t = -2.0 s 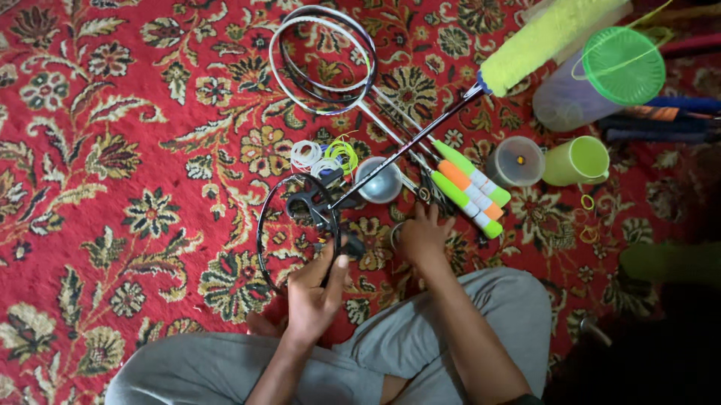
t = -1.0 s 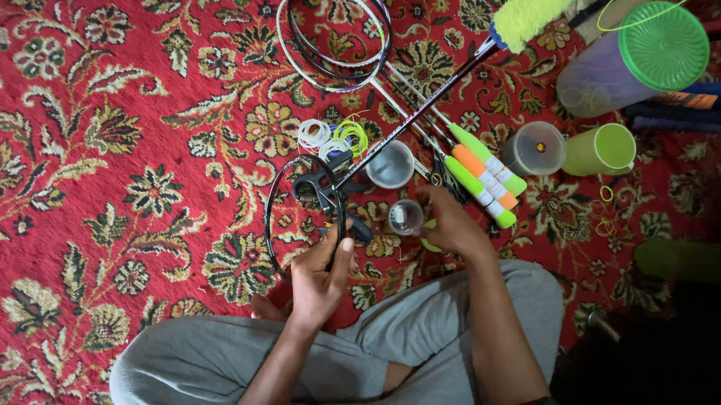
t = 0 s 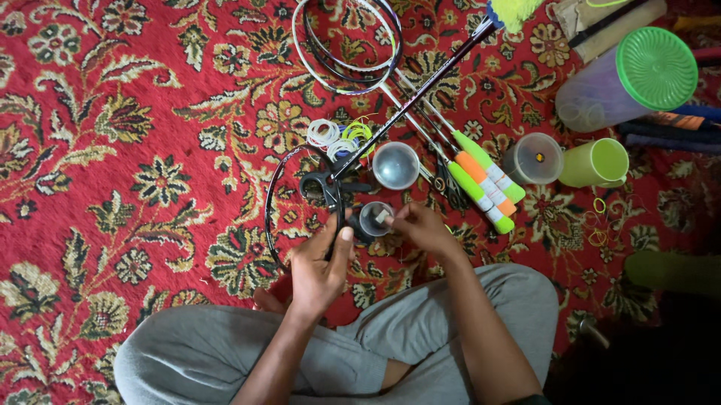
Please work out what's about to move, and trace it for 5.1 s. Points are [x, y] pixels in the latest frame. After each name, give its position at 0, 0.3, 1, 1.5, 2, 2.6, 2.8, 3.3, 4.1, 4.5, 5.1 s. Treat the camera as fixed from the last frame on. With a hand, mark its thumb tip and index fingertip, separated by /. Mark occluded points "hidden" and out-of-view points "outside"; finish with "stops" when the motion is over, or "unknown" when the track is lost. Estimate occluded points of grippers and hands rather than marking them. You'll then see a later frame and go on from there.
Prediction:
dark badminton racket with yellow towel grip: [394, 120] [383, 120] [377, 115] [366, 112] [366, 105] [347, 99] [337, 100] [332, 98] [348, 92] [381, 105] [418, 138]
small clear plastic cup: [376, 218] [398, 192] [418, 154] [403, 235] [409, 224] stops
left hand: [345, 234]/[350, 214] [341, 232]/[344, 211] [334, 229]/[337, 206] [334, 228]/[338, 207] [342, 229]/[342, 208] [373, 255]/[347, 203] [370, 252]/[343, 202] [363, 250]/[336, 200] [363, 242]/[342, 198] [346, 229]/[355, 206] [362, 237]/[360, 212]
right hand: [388, 224]/[392, 222] [410, 207]/[423, 196] [407, 177]/[431, 165] [415, 227]/[414, 219] [403, 186]/[407, 180] [398, 183]/[407, 183] [397, 182]/[406, 182] [421, 170]/[423, 164] [405, 162]/[411, 160] [386, 196]/[382, 193] [367, 208]/[365, 206]

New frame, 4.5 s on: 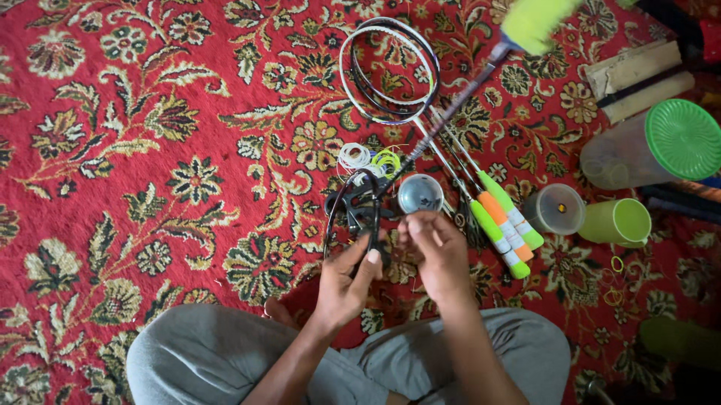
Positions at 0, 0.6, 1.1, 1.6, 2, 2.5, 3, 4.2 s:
dark badminton racket with yellow towel grip: [426, 141] [456, 175] [459, 185] [463, 201] [450, 185] [437, 156] [437, 158] [444, 182]
left hand: [375, 253]/[387, 232] [390, 263]/[391, 238] [389, 267]/[391, 243] [395, 280]/[396, 248] [386, 267]/[381, 231] [377, 260]/[375, 227] [378, 260]/[373, 226] [387, 268]/[379, 234]
right hand: [415, 226]/[411, 222] [397, 235]/[394, 233] [393, 242]/[388, 233] [397, 251]/[397, 249] [462, 204]/[457, 197] [425, 204]/[426, 199] [419, 219]/[417, 216] [387, 250]/[388, 239]

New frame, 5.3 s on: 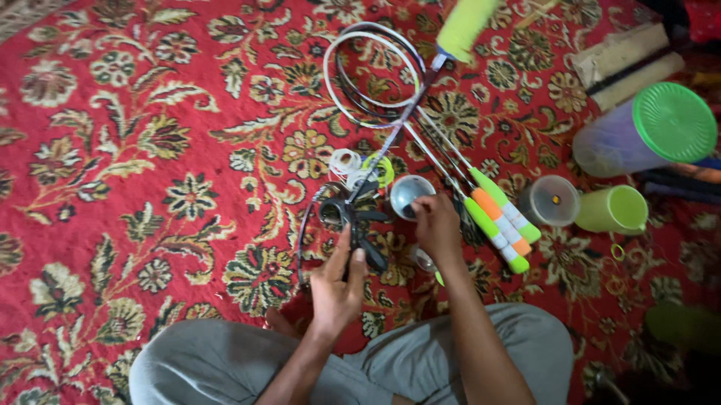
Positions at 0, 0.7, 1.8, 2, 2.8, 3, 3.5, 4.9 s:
dark badminton racket with yellow towel grip: [383, 150] [415, 163] [439, 186] [440, 188] [398, 153] [393, 155] [407, 157] [383, 148]
left hand: [359, 256]/[351, 228] [375, 262]/[365, 230] [386, 274]/[374, 243] [384, 275]/[374, 245] [362, 257]/[361, 246] [359, 259]/[357, 244] [361, 267]/[357, 233] [362, 256]/[361, 244]
right hand: [414, 206]/[416, 205] [379, 256]/[385, 232] [385, 262]/[384, 253] [383, 264]/[383, 252] [421, 204]/[424, 200] [415, 201]/[419, 204] [368, 250]/[368, 252] [429, 214]/[430, 208]

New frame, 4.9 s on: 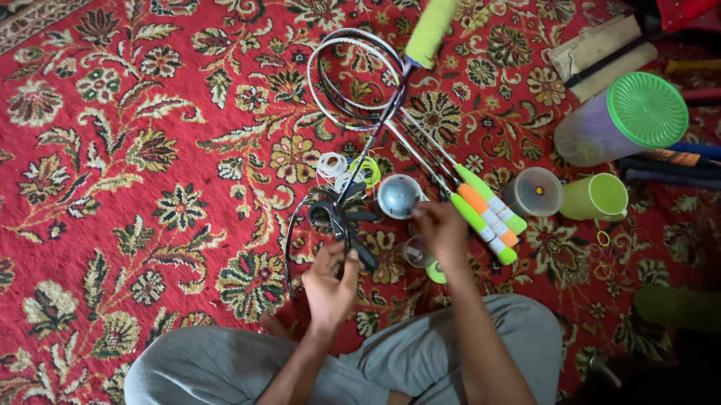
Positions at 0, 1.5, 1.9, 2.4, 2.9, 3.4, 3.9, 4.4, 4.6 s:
dark badminton racket with yellow towel grip: [366, 150] [353, 151] [358, 151] [362, 150] [378, 154] [318, 135] [286, 134] [330, 129] [339, 127]
left hand: [352, 255]/[350, 243] [345, 261]/[332, 231] [342, 268]/[334, 228] [344, 267]/[336, 226] [347, 272]/[343, 236] [321, 253]/[310, 220] [312, 249]/[290, 216] [339, 250]/[342, 281] [344, 253]/[347, 285]
right hand: [416, 212]/[417, 205] [388, 223]/[377, 214] [351, 256]/[350, 247] [356, 257]/[354, 250] [357, 260]/[356, 248] [414, 212]/[413, 208] [383, 241]/[379, 241] [372, 233]/[373, 230] [372, 252]/[368, 241]

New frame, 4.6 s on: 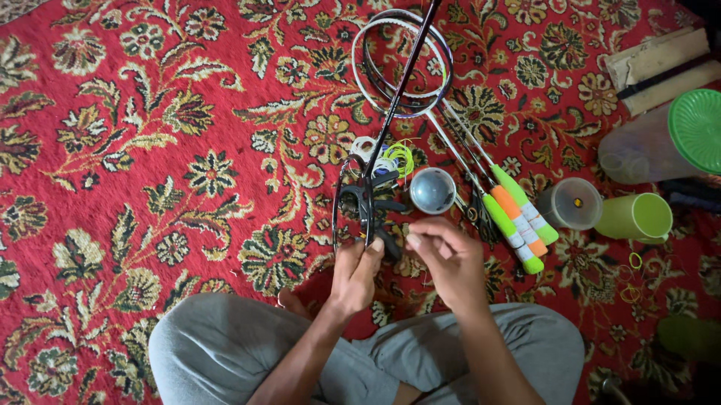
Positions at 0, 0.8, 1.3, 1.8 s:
dark badminton racket with yellow towel grip: [392, 110] [429, 124] [441, 134] [450, 153]
left hand: [379, 241]/[379, 273] [391, 250]/[386, 271] [395, 257]/[393, 274] [401, 267]/[393, 280]
right hand: [411, 243]/[408, 232] [394, 253]/[405, 225] [395, 257]/[400, 233] [395, 262]/[399, 253]

